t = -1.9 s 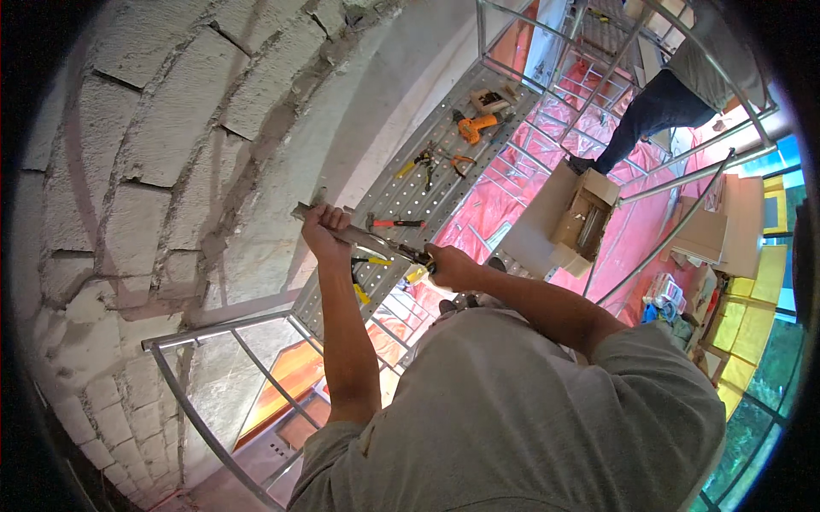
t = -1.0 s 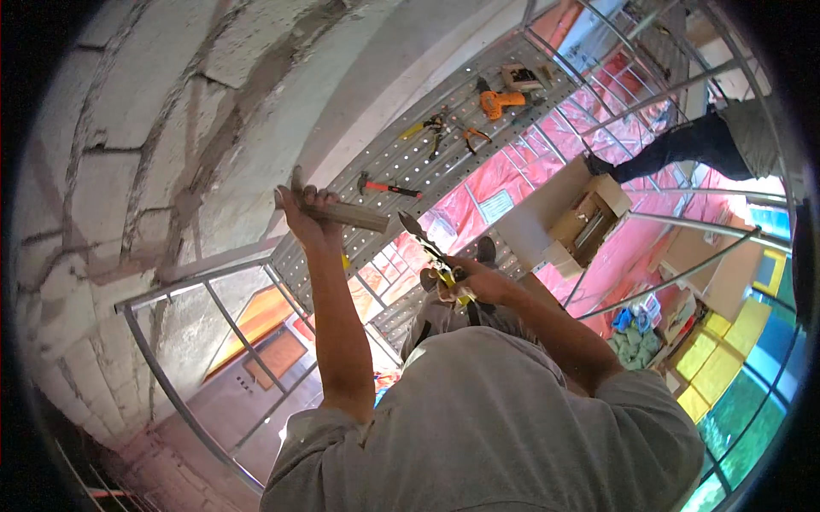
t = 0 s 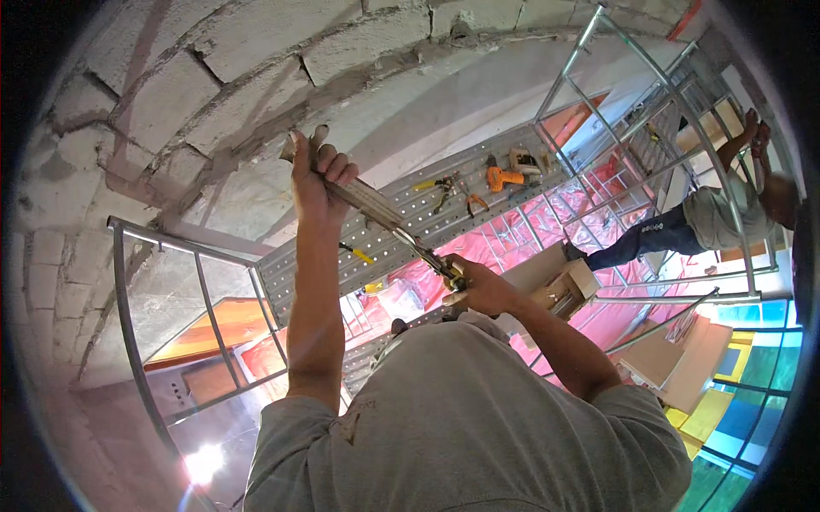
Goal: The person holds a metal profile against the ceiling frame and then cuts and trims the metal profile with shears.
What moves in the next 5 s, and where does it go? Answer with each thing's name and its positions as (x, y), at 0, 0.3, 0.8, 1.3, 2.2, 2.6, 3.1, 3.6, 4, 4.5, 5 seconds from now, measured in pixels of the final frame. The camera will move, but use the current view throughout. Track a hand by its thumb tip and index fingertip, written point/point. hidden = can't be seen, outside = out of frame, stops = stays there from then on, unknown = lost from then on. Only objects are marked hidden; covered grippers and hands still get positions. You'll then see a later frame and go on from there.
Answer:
short grey metal profile pieces: (343, 187) (338, 189) (337, 195) (342, 191) (348, 196) (354, 201) (352, 212) (350, 211) stops
yellow and black metal shears: (436, 262) (434, 264) (428, 270) (425, 272) (424, 274) (421, 280) (422, 283) (425, 284) (424, 284) (421, 286) (419, 280)
left hand: (293, 137)/(324, 131) (288, 135)/(323, 136) (290, 137)/(324, 141) (306, 132)/(340, 144) (311, 136)/(342, 152) (322, 142)/(348, 160) (315, 158)/(345, 172) (306, 158)/(336, 171) (313, 155)/(338, 170) (308, 158)/(333, 180) (306, 155)/(333, 173)
right hand: (448, 305)/(443, 270) (441, 303)/(437, 264) (428, 305)/(430, 269) (423, 305)/(429, 273) (422, 304)/(432, 279) (412, 306)/(419, 280) (415, 306)/(426, 286) (416, 305)/(428, 288) (412, 309)/(421, 294) (411, 314)/(427, 305) (409, 305)/(417, 294)

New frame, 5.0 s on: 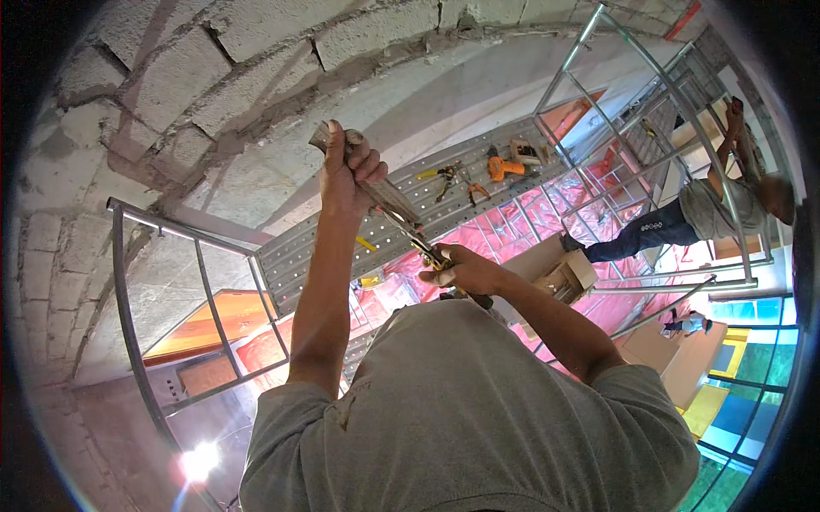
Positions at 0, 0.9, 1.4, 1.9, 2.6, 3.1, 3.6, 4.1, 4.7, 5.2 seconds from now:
short grey metal profile pieces: (366, 178) (360, 175) (327, 156) (316, 154) (394, 180) (407, 179) (437, 177) (429, 154) (432, 219) (514, 235)
yellow and black metal shears: (433, 256) (423, 245) (415, 243) (401, 218) (447, 199) (459, 228) (469, 231) (490, 251) (531, 315) (549, 333)
left hand: (327, 127)/(354, 145) (326, 126)/(350, 147) (279, 133)/(310, 136) (277, 156)/(315, 128) (405, 178)/(376, 144) (409, 180)/(404, 200) (440, 180)/(431, 190) (429, 157)/(426, 161) (447, 207)/(439, 222) (523, 234)/(515, 245)
right hand: (424, 280)/(431, 271) (417, 273)/(433, 265) (412, 276)/(424, 248) (384, 249)/(406, 231) (436, 227)/(460, 215) (449, 257)/(460, 249) (456, 251)/(471, 248) (477, 257)/(474, 264) (530, 302)/(528, 305) (549, 320)/(546, 326)

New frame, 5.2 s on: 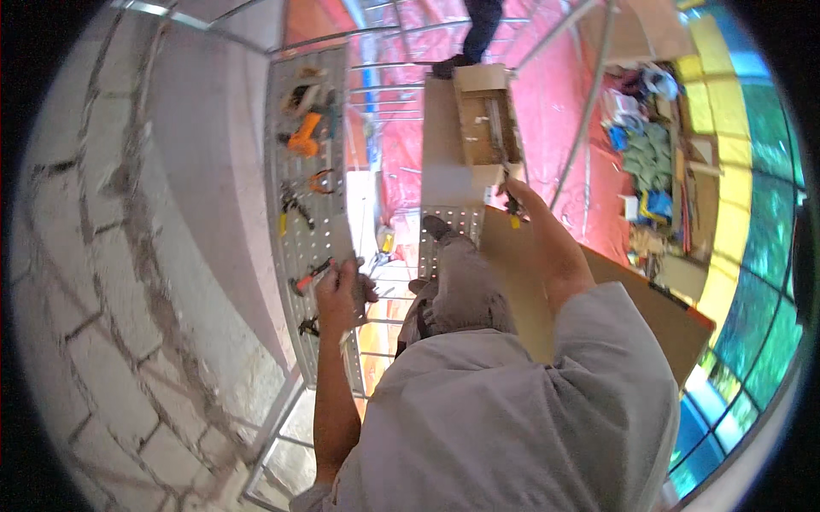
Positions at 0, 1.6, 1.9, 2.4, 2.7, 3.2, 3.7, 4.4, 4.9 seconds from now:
short grey metal profile pieces: (346, 271) (299, 379) (300, 379) (304, 388) (304, 400) (308, 395) (303, 407) (307, 415) (307, 425)
yellow and black metal shears: (510, 198) (328, 345) (331, 354) (333, 361) (333, 364) (331, 366) (331, 370) (334, 379) (335, 389)
left hand: (349, 262)/(361, 266) (297, 380)/(310, 374) (302, 381)/(312, 372) (306, 390)/(312, 383) (304, 400)/(313, 396) (312, 399)/(323, 393) (306, 408)/(316, 404) (312, 419)/(318, 412) (312, 431)/(320, 426)
right hand: (496, 190)/(501, 196) (349, 371)/(320, 339) (354, 383)/(329, 344) (357, 383)/(333, 352) (359, 387)/(338, 359) (356, 390)/(327, 360) (353, 390)/(327, 358) (359, 399)/(327, 370) (363, 406)/(330, 380)

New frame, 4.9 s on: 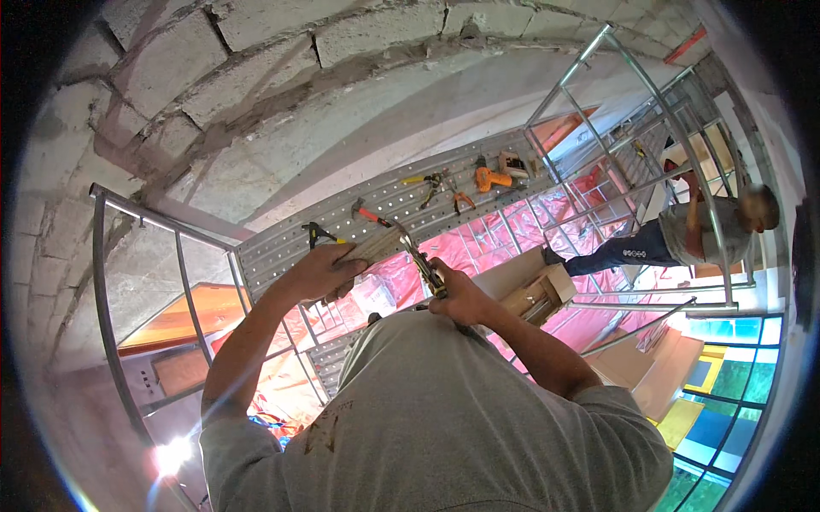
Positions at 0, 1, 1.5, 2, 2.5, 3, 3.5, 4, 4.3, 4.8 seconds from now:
short grey metal profile pieces: (361, 255) (339, 258) (340, 261) (341, 261) (344, 264) (342, 259) (359, 208) (360, 215) (356, 222) (347, 226)
yellow and black metal shears: (428, 273) (431, 261) (429, 259) (431, 262) (432, 264) (451, 247) (400, 253) (396, 262) (395, 270) (398, 283)
left hand: (365, 263)/(357, 272) (338, 263)/(334, 267) (341, 267)/(336, 272) (344, 267)/(340, 271) (348, 270)/(342, 277) (344, 261)/(337, 272) (362, 213)/(363, 206) (368, 225)/(356, 201) (368, 231)/(356, 210) (362, 240)/(357, 225)
right hand: (431, 306)/(427, 266) (446, 299)/(434, 256) (443, 298)/(430, 254) (447, 297)/(431, 251) (446, 302)/(431, 259) (457, 279)/(452, 249) (395, 291)/(394, 266) (390, 296)/(394, 269) (388, 301)/(390, 276) (390, 317)/(392, 278)

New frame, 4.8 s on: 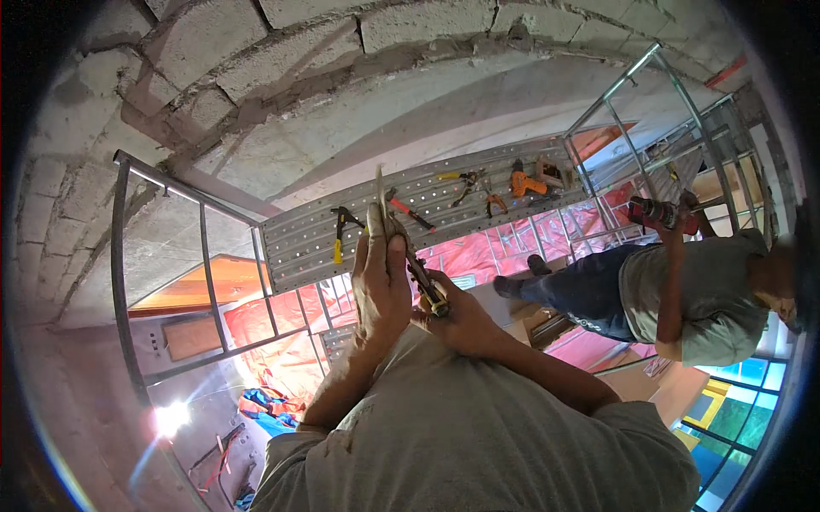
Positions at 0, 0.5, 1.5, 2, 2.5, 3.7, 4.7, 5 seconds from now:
short grey metal profile pieces: (382, 223) (386, 224) (325, 216) (333, 200) (336, 198) (325, 208) (345, 293) (359, 330)
yellow and black metal shears: (427, 285) (430, 286) (383, 231) (379, 233) (383, 233) (416, 263) (443, 255) (445, 219)
left hand: (396, 239)/(392, 222) (400, 242)/(390, 222) (316, 212)/(343, 216) (330, 205)/(352, 220) (343, 209)/(354, 220) (329, 197)/(333, 176) (341, 279)/(348, 285) (356, 318)/(360, 324)
right hand: (414, 319)/(420, 279) (420, 317)/(426, 285) (383, 268)/(386, 245) (391, 276)/(392, 234) (396, 274)/(398, 240) (415, 301)/(419, 277) (435, 262)/(444, 267) (439, 223)/(445, 221)

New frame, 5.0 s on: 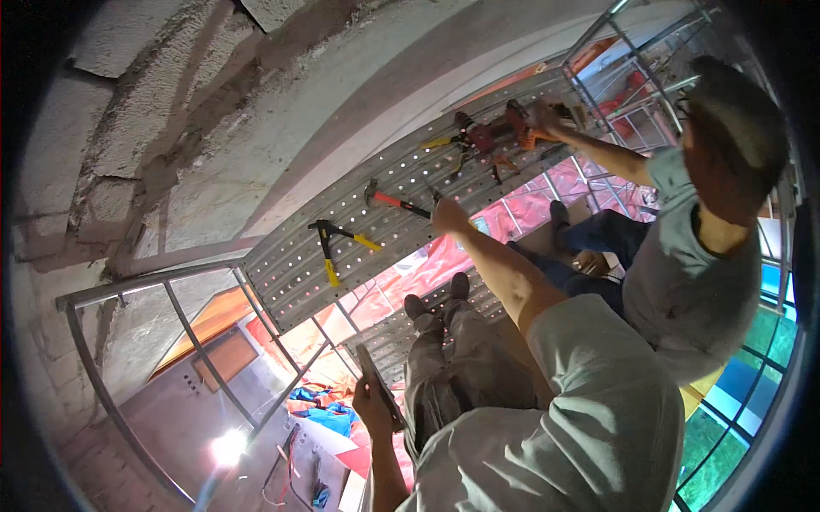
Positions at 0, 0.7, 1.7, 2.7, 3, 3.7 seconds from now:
short grey metal profile pieces: (379, 388) (386, 384) (375, 331) (367, 249) (368, 246) (374, 234)
yellow and black metal shears: (441, 205) (424, 186) stops
small open cardboard box: (559, 115) (559, 115) (559, 115) (559, 115) (553, 108) (542, 87)
left hand: (372, 376)/(378, 378) (383, 386)/(378, 378) (385, 346)/(369, 324) (360, 237)/(367, 243) (366, 241)/(369, 244) (372, 239)/(370, 237)
right hand: (434, 212)/(441, 206) (426, 225)/(428, 203) (402, 343)/(400, 333) (535, 149)/(539, 144) (563, 114)/(561, 106) (547, 98)/(543, 85)

